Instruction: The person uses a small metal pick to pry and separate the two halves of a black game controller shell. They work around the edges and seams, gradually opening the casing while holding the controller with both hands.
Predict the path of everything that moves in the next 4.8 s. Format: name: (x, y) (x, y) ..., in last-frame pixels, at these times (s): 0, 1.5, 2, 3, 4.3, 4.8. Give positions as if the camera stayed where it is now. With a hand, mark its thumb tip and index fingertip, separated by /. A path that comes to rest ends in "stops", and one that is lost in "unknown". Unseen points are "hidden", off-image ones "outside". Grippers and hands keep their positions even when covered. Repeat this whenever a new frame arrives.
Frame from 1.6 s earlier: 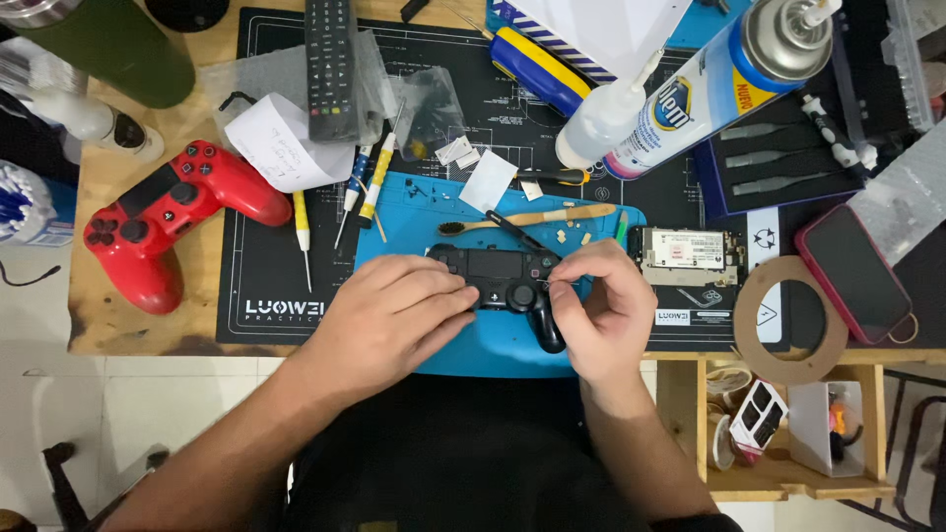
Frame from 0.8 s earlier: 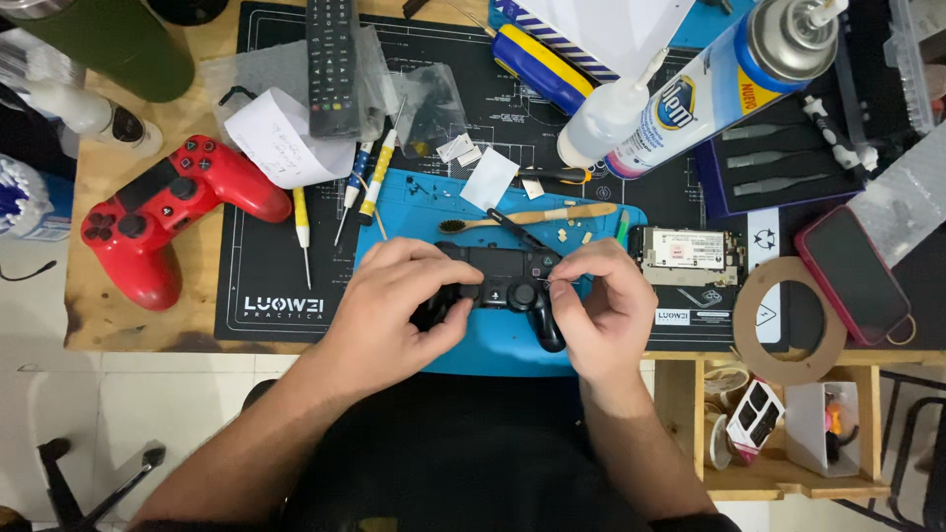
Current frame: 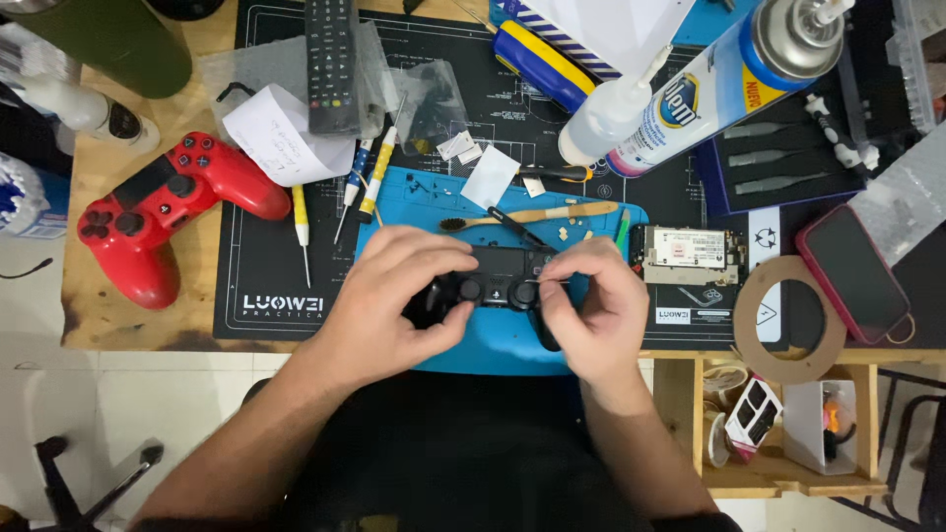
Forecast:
small metal pick: (534, 281) (487, 291) (499, 260) (515, 267) (470, 248) (466, 252)
left hand: (468, 302)/(480, 265) (464, 298)/(465, 280) (426, 269)/(437, 258) (445, 292)/(455, 236) (475, 312)/(462, 234) (475, 313)/(463, 236)
right hand: (543, 279)/(544, 276) (504, 285)/(498, 295) (517, 254)/(502, 250) (542, 247)/(527, 248) (494, 242)/(478, 239) (492, 246)/(476, 248)

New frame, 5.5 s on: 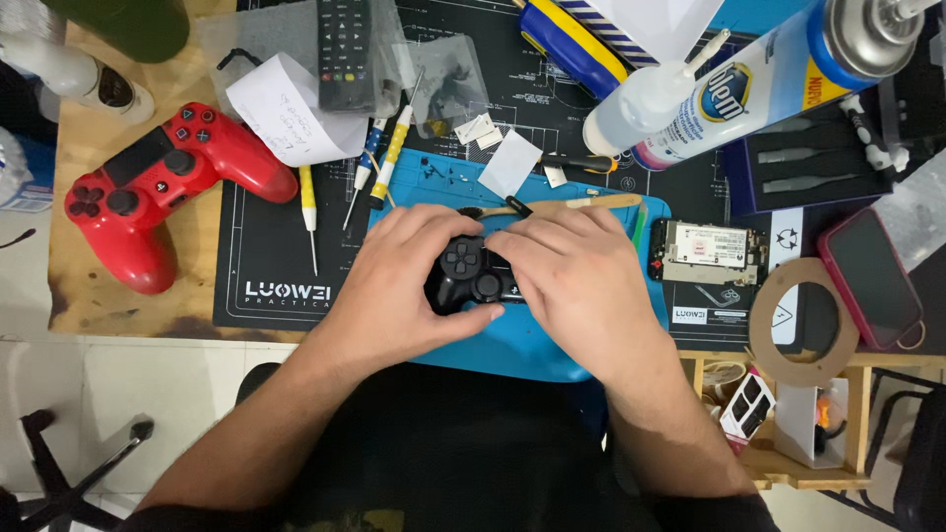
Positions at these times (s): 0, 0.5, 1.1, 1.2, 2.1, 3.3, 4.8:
black game controller: (508, 273) (509, 273) (515, 302) (515, 302) (510, 301) stops
small metal pick: (492, 242) (497, 240) (524, 274) (521, 276) (507, 279) hidden (509, 319)
left hand: (494, 305)/(485, 226) (490, 307)/(470, 201) (497, 331)/(484, 269) (496, 328)/(484, 270) (496, 327)/(484, 266) (496, 321)/(487, 256) (493, 333)/(483, 291)
right hand: (511, 246)/(490, 241) (524, 244)/(501, 236) (547, 271)/(538, 271) (544, 274)/(535, 274) (527, 273)/(514, 273) (509, 268)/(494, 255) (528, 321)/(519, 306)

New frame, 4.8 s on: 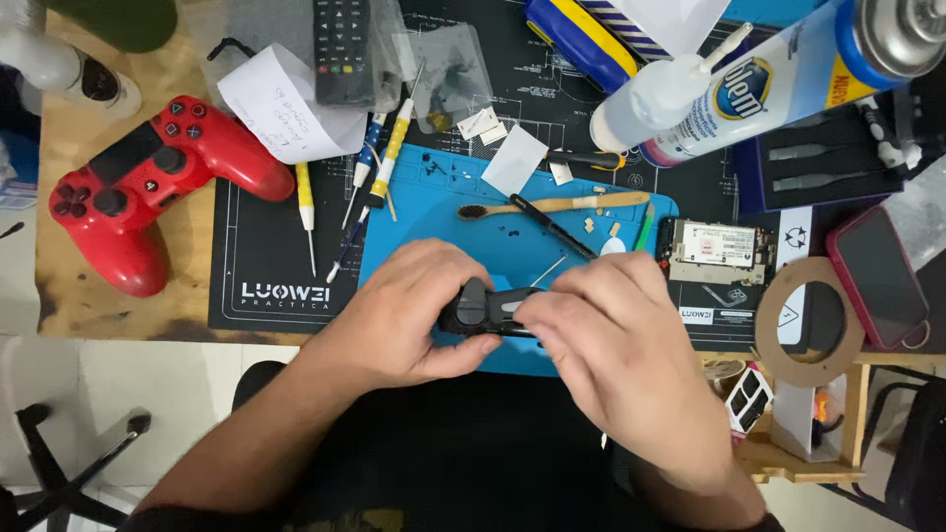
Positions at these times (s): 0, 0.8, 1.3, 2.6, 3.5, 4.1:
small metal pick: (516, 325) (508, 330) (496, 332) (510, 323) (500, 328) (499, 331)
right hand: (536, 327)/(526, 311) (523, 331)/(518, 316) (515, 340)/(509, 323) (535, 326)/(522, 313) (525, 322)/(509, 316) (529, 329)/(510, 321)

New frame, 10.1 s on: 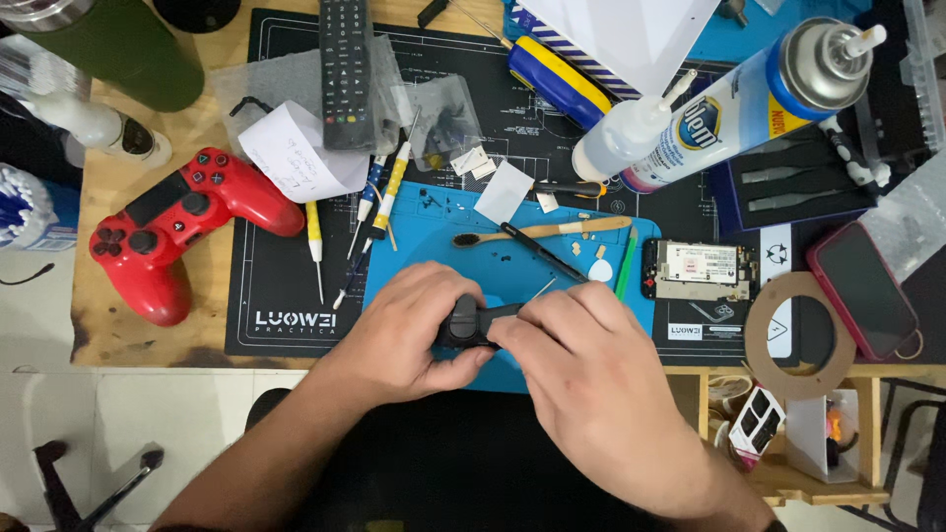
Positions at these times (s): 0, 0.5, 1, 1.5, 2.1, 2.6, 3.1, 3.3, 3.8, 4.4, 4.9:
black game controller: (503, 321) (502, 320) (501, 320) (500, 320) (503, 322) (519, 326) stops
small metal pick: hidden hidden hidden hidden hidden (572, 318) (586, 330) (584, 333) hidden hidden hidden
right hand: (515, 337)/(495, 329) (522, 332)/(497, 332) (515, 336)/(504, 330) (508, 331)/(496, 328) (515, 336)/(502, 325) (587, 320)/(585, 320) (598, 343)/(596, 330) (598, 343)/(595, 332) (592, 335)/(584, 325) (590, 335)/(575, 329) (602, 331)/(579, 316)

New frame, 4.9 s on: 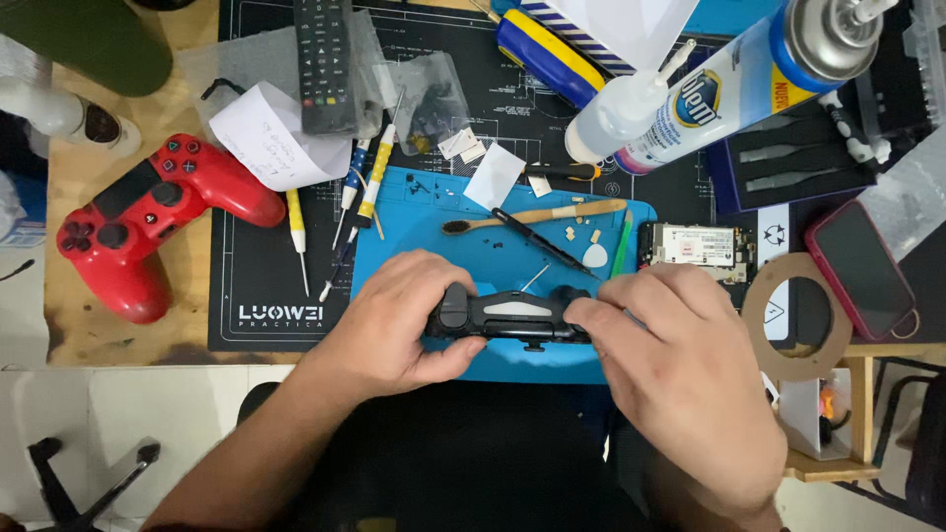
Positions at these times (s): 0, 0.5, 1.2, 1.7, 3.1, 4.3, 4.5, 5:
black game controller: (516, 316) (515, 315) (514, 316) (515, 317) (515, 319) (529, 331) stops
left hand: (482, 340)/(472, 296) (482, 339)/(472, 298) (482, 339)/(472, 295) (480, 340)/(470, 299) (479, 347)/(473, 297) (528, 349)/(570, 309) stops
right hand: (596, 319)/(573, 304) (601, 314)/(579, 305) (602, 365)/(581, 358) (646, 318)/(628, 317) (606, 316)/(589, 314) (610, 325)/(603, 324) (608, 327)/(604, 323) (603, 332)/(599, 324)

